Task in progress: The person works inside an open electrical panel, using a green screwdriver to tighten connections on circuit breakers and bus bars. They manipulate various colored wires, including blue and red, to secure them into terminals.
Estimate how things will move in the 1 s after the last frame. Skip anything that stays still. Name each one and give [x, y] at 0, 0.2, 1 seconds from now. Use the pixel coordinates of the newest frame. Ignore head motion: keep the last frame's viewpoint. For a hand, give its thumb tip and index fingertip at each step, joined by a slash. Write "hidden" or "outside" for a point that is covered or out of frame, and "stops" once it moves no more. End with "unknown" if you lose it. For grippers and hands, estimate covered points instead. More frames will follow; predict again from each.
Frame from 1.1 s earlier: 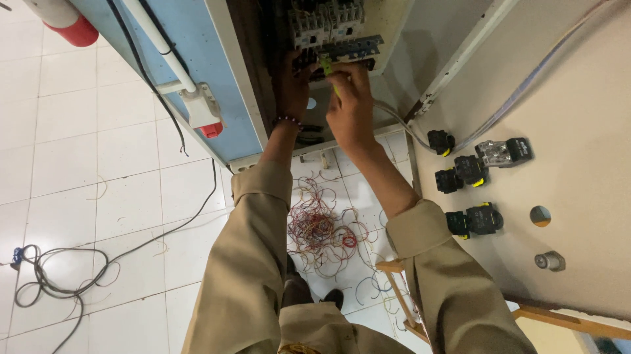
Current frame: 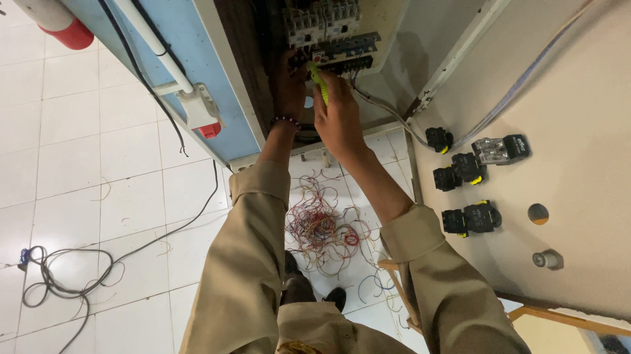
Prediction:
right hand: [315, 91]/[318, 72] [310, 84]/[302, 89] [307, 81]/[309, 69]

